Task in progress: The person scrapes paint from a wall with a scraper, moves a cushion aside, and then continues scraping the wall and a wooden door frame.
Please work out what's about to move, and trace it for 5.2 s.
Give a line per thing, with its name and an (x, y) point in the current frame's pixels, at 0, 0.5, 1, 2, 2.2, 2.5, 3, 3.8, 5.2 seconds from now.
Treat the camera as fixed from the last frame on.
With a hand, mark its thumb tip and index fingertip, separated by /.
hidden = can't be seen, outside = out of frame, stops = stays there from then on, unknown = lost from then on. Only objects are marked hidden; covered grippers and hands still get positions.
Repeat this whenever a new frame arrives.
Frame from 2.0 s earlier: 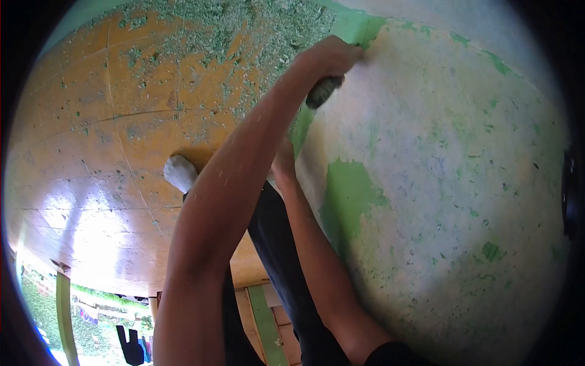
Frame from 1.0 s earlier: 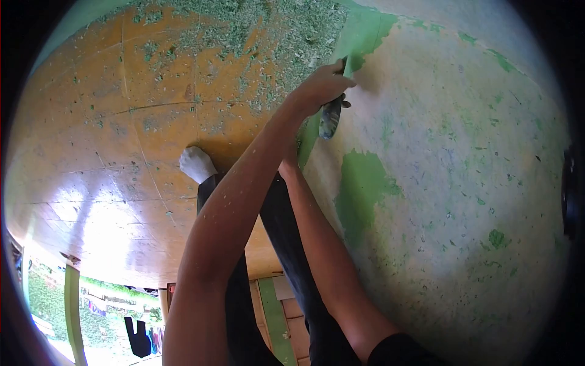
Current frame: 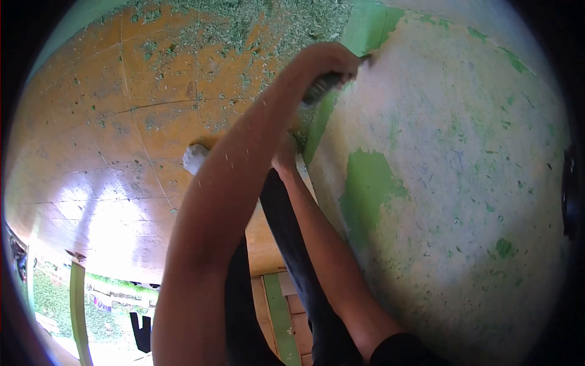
scraper with thick dark handle: (329, 81) (335, 91) (352, 112) (329, 118) (330, 111) (335, 99) (327, 86) (345, 90) (333, 87)
left hand: (356, 77)/(351, 80) (365, 76)/(365, 74) (375, 92)/(371, 88) (359, 100)/(365, 95) (356, 94)/(361, 83) (353, 78)/(355, 81) (354, 77)/(360, 65) (372, 65)/(376, 55) (373, 75)/(379, 55)

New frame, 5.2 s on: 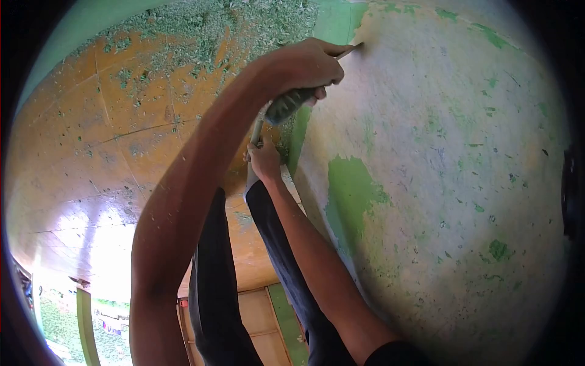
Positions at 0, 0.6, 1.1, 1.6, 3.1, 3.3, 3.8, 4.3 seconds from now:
scraper with thick dark handle: (300, 96) (312, 95) (306, 75) (305, 86) (326, 69) (324, 90) (319, 51) (312, 72)
tool with thin gray handle: (258, 131) (252, 130) (248, 129) (250, 141) hidden hidden hidden hidden
left hand: (338, 78)/(346, 55) (340, 70)/(349, 46) (335, 69)/(347, 52) (339, 77)/(342, 58) (353, 45)/(353, 25) (365, 61)/(366, 36) (349, 37)/(348, 22) (342, 50)/(347, 30)
right hand: (249, 143)/(250, 144) (243, 138)/(247, 136) (241, 140)/(243, 139) (239, 140)/(240, 141) (233, 148)/(236, 146) (235, 144)/(238, 142) (234, 145)/(237, 144) (240, 143)/(243, 143)

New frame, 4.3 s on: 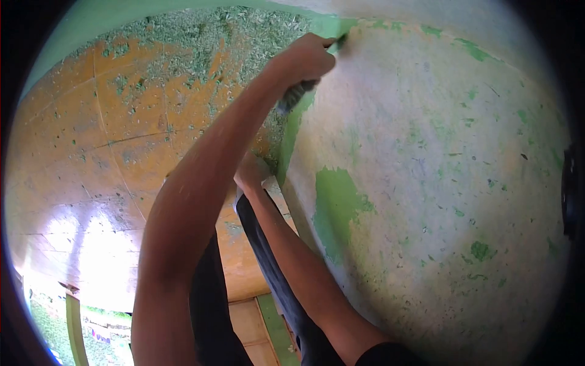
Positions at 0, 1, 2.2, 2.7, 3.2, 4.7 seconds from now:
scraper with thick dark handle: (302, 87) (299, 112) (294, 118) (287, 98) (155, 182) (293, 127)
left hand: (331, 66)/(337, 46) (328, 92)/(331, 69) (324, 103)/(326, 81) (306, 90)/(305, 84) (170, 150)/(167, 134) (324, 107)/(325, 97)
right hand: (230, 154)/(234, 154) (238, 146)/(234, 148) (227, 164)/(232, 160) (224, 166)/(228, 163) (233, 209)/(235, 206) (206, 196)/(214, 189)

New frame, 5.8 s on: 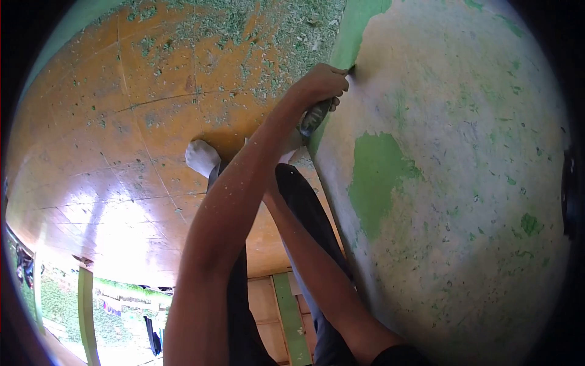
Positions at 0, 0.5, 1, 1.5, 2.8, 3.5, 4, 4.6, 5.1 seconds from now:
scraper with thick dark handle: (321, 108) (313, 109) (320, 122) (317, 109) (176, 313) (153, 262) (343, 91) (350, 88) hidden
tool with thin gray handle: (246, 142) (245, 143) (245, 145) (246, 143) (192, 287) (129, 208) (287, 52) (345, 70) hidden
left hand: (345, 87)/(350, 80) (343, 90)/(349, 85) (341, 95)/(343, 93) (331, 85)/(338, 76) (169, 283)/(194, 282) (119, 168)/(131, 197) (296, 61)/(284, 58) (355, 85)/(353, 85) (358, 74)/(357, 75)
right hand: (236, 161)/(241, 149) (237, 154)/(246, 141) (238, 148)/(245, 139) (244, 147)/(249, 140) (200, 293)/(205, 291) (148, 273)/(157, 242) (335, 94)/(337, 89) (345, 91)/(352, 80) (347, 74)/(356, 68)

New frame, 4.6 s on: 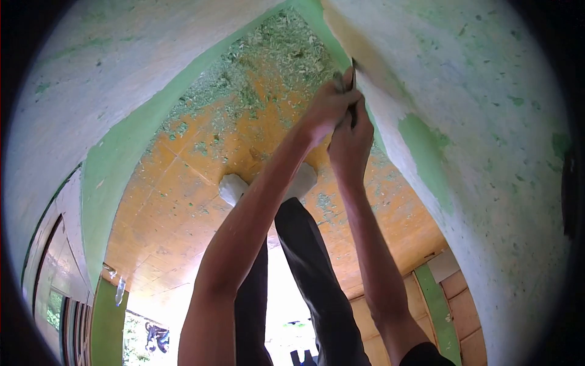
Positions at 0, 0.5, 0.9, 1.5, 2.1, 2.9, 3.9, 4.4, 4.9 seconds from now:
scraper with thick dark handle: (353, 96) hidden hidden hidden hidden (305, 47) (319, 42) (313, 42) (304, 42)
tool with thin gray handle: (339, 83) hidden hidden hidden hidden (300, 23) (313, 16) (314, 13) hidden
left hand: (355, 89)/(355, 90) (349, 81)/(352, 79) (335, 71)/(338, 56) (326, 46)/(329, 25) (324, 37)/(325, 26) (318, 37)/(315, 44) (323, 29)/(316, 36) (316, 26)/(311, 30) (312, 35)/(311, 32)
right hand: (347, 106)/(348, 89) (335, 95)/(339, 82) (320, 85)/(321, 73) (307, 61)/(310, 42) (307, 54)/(310, 40) (296, 53)/(304, 37) (300, 45)/(303, 38) (287, 46)/(297, 30) (276, 57)/(295, 39)

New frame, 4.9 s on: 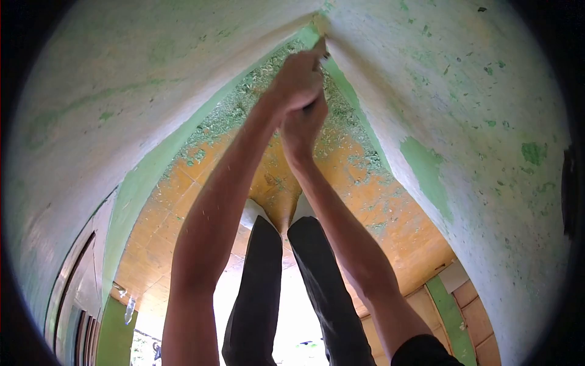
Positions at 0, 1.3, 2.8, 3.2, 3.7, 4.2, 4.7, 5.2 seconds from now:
scraper with thick dark handle: (314, 78) hidden outside (439, 363) (421, 354) (473, 326) (511, 285) (531, 252)
tool with thin gray handle: hidden hidden hidden outside outside (531, 294) (558, 239) hidden
left hand: (322, 70)/(319, 67) (249, 201)/(253, 186) outside outside outside (486, 313)/(478, 315) (557, 248)/(554, 238) (556, 243)/(554, 243)
right hand: (291, 92)/(306, 75) (338, 222)/(339, 197) outside outside/(443, 356) (431, 346)/(425, 348) (474, 329)/(472, 324) (493, 301)/(489, 301) (535, 247)/(533, 245)

